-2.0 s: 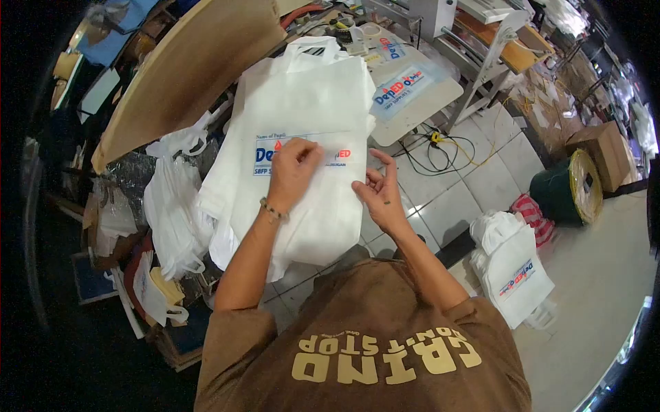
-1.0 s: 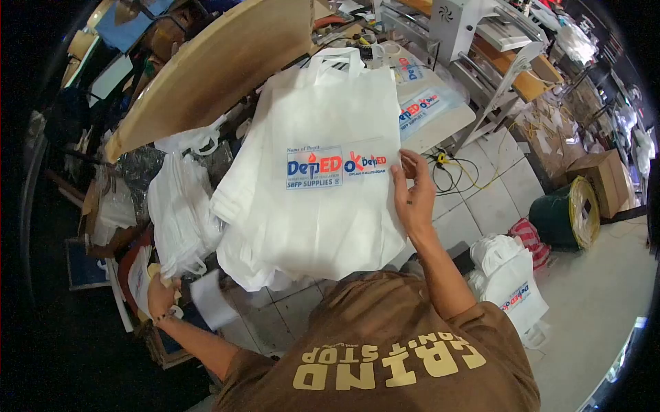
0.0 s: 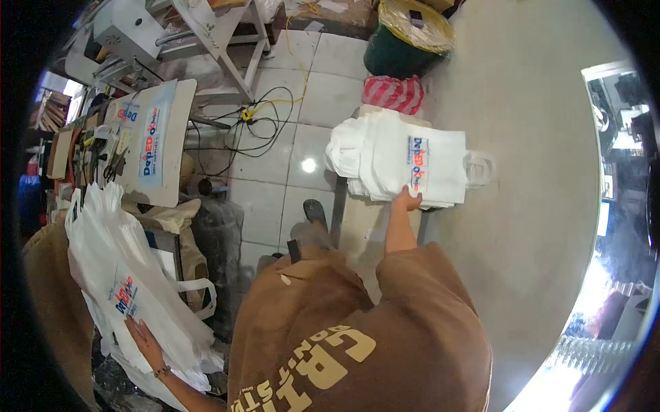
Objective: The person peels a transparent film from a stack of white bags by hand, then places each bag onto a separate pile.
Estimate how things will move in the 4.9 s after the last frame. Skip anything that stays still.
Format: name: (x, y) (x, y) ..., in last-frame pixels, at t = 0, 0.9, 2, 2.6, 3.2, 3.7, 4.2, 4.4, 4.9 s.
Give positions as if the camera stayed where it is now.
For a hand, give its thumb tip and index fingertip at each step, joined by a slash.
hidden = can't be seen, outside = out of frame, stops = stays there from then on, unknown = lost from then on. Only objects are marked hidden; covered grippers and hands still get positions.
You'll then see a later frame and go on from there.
white printed tote bag: (418, 163) hidden (248, 262) hidden hidden hidden hidden hidden hidden
white printed tote bag: (126, 294) (130, 294) (150, 248) (372, 191) hidden hidden hidden hidden hidden
left hand: (139, 319)/(128, 312) (133, 296)/(126, 292) (151, 411)/(143, 407) (189, 409)/(189, 409) (121, 345)/(106, 335) (123, 350)/(108, 339) (120, 349)/(113, 345) (117, 350)/(115, 348) (85, 334)/(87, 332)
right hand: (405, 182)/(422, 191) (151, 291)/(137, 265) (199, 260)/(199, 230) (363, 213)/(381, 217) (129, 328)/(129, 314) (123, 341)/(121, 328) stops

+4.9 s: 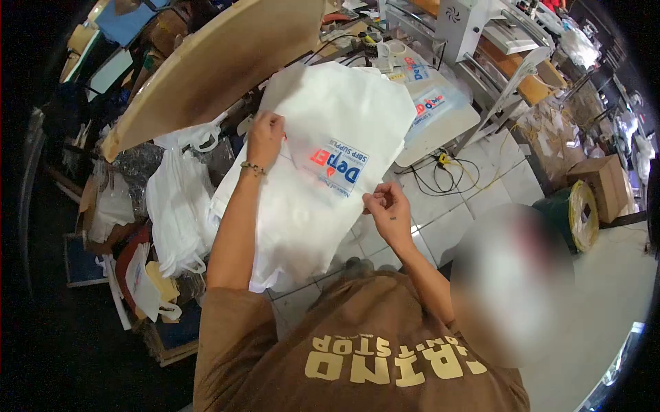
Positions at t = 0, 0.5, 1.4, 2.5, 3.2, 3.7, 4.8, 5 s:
white printed tote bag: (322, 165) (328, 162) (553, 284) (523, 301) hidden hidden hidden hidden
white printed tote bag: hidden hidden (315, 165) (315, 165) (315, 165) (313, 180) (318, 182) (321, 184)
transparent transfer film: (306, 149) (220, 150) hidden hidden hidden hidden hidden hidden
transparent transfer film: hidden hidden (319, 180) (319, 180) (319, 180) (319, 180) (326, 192) (325, 187)
left hand: (282, 118)/(282, 120) (186, 157)/(190, 162) (488, 260)/(507, 206) (483, 272)/(482, 265) (333, 213)/(305, 185) (347, 223)/(344, 209) (335, 188)/(332, 188) (309, 152)/(307, 156)
right hand: (366, 194)/(373, 191) (386, 183)/(392, 178) (550, 320)/(548, 307) (500, 297)/(512, 301) (354, 223)/(364, 207) (362, 219)/(368, 201) (359, 226)/(371, 203) (363, 225)/(374, 207)

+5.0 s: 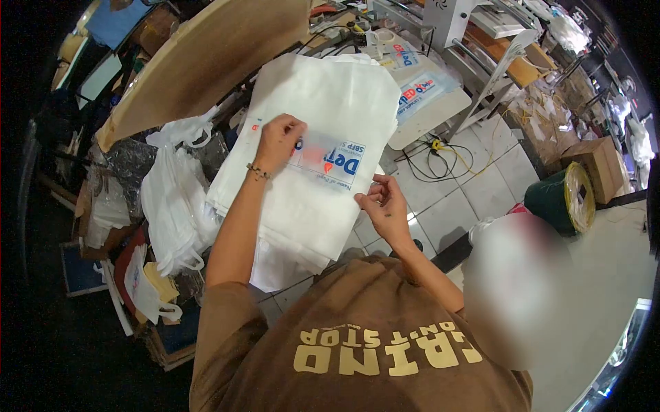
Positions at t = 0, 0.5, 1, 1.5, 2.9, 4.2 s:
white printed tote bag: (315, 157) (313, 152) (318, 150) (320, 152) (321, 153) (516, 246)
left hand: (302, 124)/(300, 129) (232, 121)/(231, 126) (308, 167)/(308, 149) (282, 118)/(280, 97) (289, 144)/(289, 144) (274, 205)/(268, 206)
right hand: (359, 194)/(370, 176) (369, 178)/(378, 171) (362, 188)/(370, 171) (364, 190)/(372, 170) (369, 189)/(375, 169) (550, 261)/(551, 262)

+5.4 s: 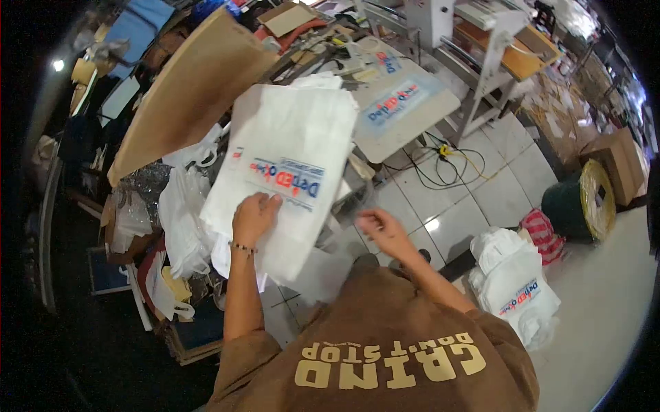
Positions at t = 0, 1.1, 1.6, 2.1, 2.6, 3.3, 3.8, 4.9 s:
white printed tote bag: (284, 177) (276, 185) (277, 185) (434, 189) (509, 283) (517, 300) (510, 306) (510, 306)
white printed tote bag: hidden hidden hidden (277, 179) (277, 179) (277, 179) (277, 179) (271, 199)
transparent transfer film: (286, 179) (276, 182) (281, 236) (316, 299) hidden hidden hidden hidden
left hand: (278, 196)/(264, 192) (252, 183)/(251, 181) (272, 285)/(276, 282) (269, 244)/(265, 232) (278, 211)/(275, 205) (287, 221)/(280, 198) (308, 221)/(296, 204) (295, 224)/(294, 218)
right hand: (359, 221)/(362, 214) (315, 215)/(333, 192) (318, 212)/(331, 192) (488, 224)/(492, 207) (537, 299)/(536, 297) (496, 281)/(508, 288) (410, 229)/(407, 225) (310, 235)/(314, 220)

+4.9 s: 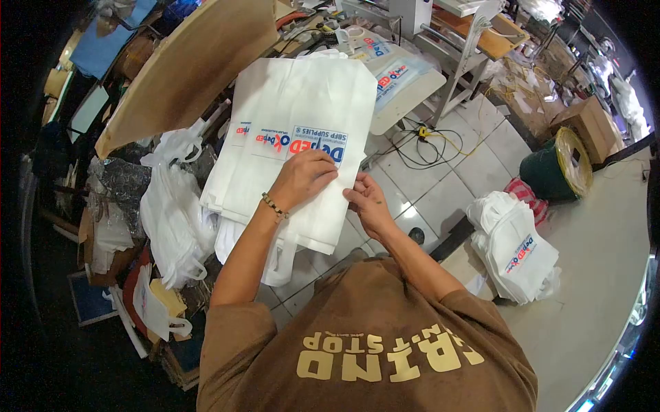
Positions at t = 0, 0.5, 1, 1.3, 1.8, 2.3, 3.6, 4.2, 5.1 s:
white printed tote bag: (301, 152) (302, 151) (298, 149) (322, 132) (485, 169) (525, 251) (522, 230) (522, 230) hidden
white printed tote bag: hidden hidden hidden hidden (300, 143) (300, 143) (322, 136) (316, 136) (512, 248)
transparent transfer film: (302, 144) (312, 150) (220, 137) hidden hidden hidden hidden hidden hidden
transparent transfer film: hidden hidden hidden hidden (298, 145) (298, 145) (321, 132) (263, 140) hidden
left hand: (333, 174)/(332, 168) (309, 130)/(306, 133) (183, 145)/(179, 145) (145, 244)/(142, 249) (271, 172)/(262, 154) (265, 170)/(255, 157) (359, 148)/(355, 142) (230, 119)/(230, 122) (211, 185)/(184, 187)
right hand: (345, 188)/(347, 174) (345, 191)/(347, 176) (334, 173)/(344, 157) (357, 151)/(365, 150) (525, 173)/(519, 168) (544, 243)/(547, 235) (372, 161)/(372, 144) (381, 158)/(381, 140) (538, 230)/(539, 226)

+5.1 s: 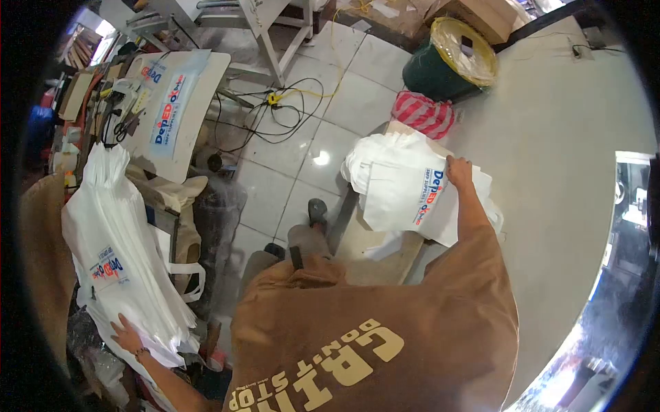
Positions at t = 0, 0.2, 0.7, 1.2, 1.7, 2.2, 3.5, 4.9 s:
white printed tote bag: (423, 198) (423, 194) (423, 184) (388, 236) (388, 236) (388, 236) hidden hidden
white printed tote bag: (106, 263) (106, 263) (106, 263) (106, 263) (106, 263) (110, 283) (416, 195) (289, 340)
white printed tote bag: hidden hidden hidden hidden hidden hidden (105, 269) (114, 279)
transparent transfer film: (107, 268) (107, 268) (107, 268) (107, 268) (109, 273) (122, 249) hidden hidden
transparent transfer film: hidden hidden hidden hidden hidden hidden (106, 275) (103, 297)
left hand: (118, 313)/(108, 324) (125, 330)/(121, 334) (149, 361)/(144, 361) (136, 283)/(119, 273) (129, 285)/(123, 280) (92, 259)/(95, 259) (118, 287)/(109, 279) (123, 296)/(118, 289)
right hand: (449, 165)/(449, 159) (447, 158)/(453, 149) (397, 140)/(401, 139) (144, 284)/(141, 253) (144, 287)/(135, 262) (144, 286)/(133, 265) (442, 173)/(454, 161) (137, 293)/(135, 279)

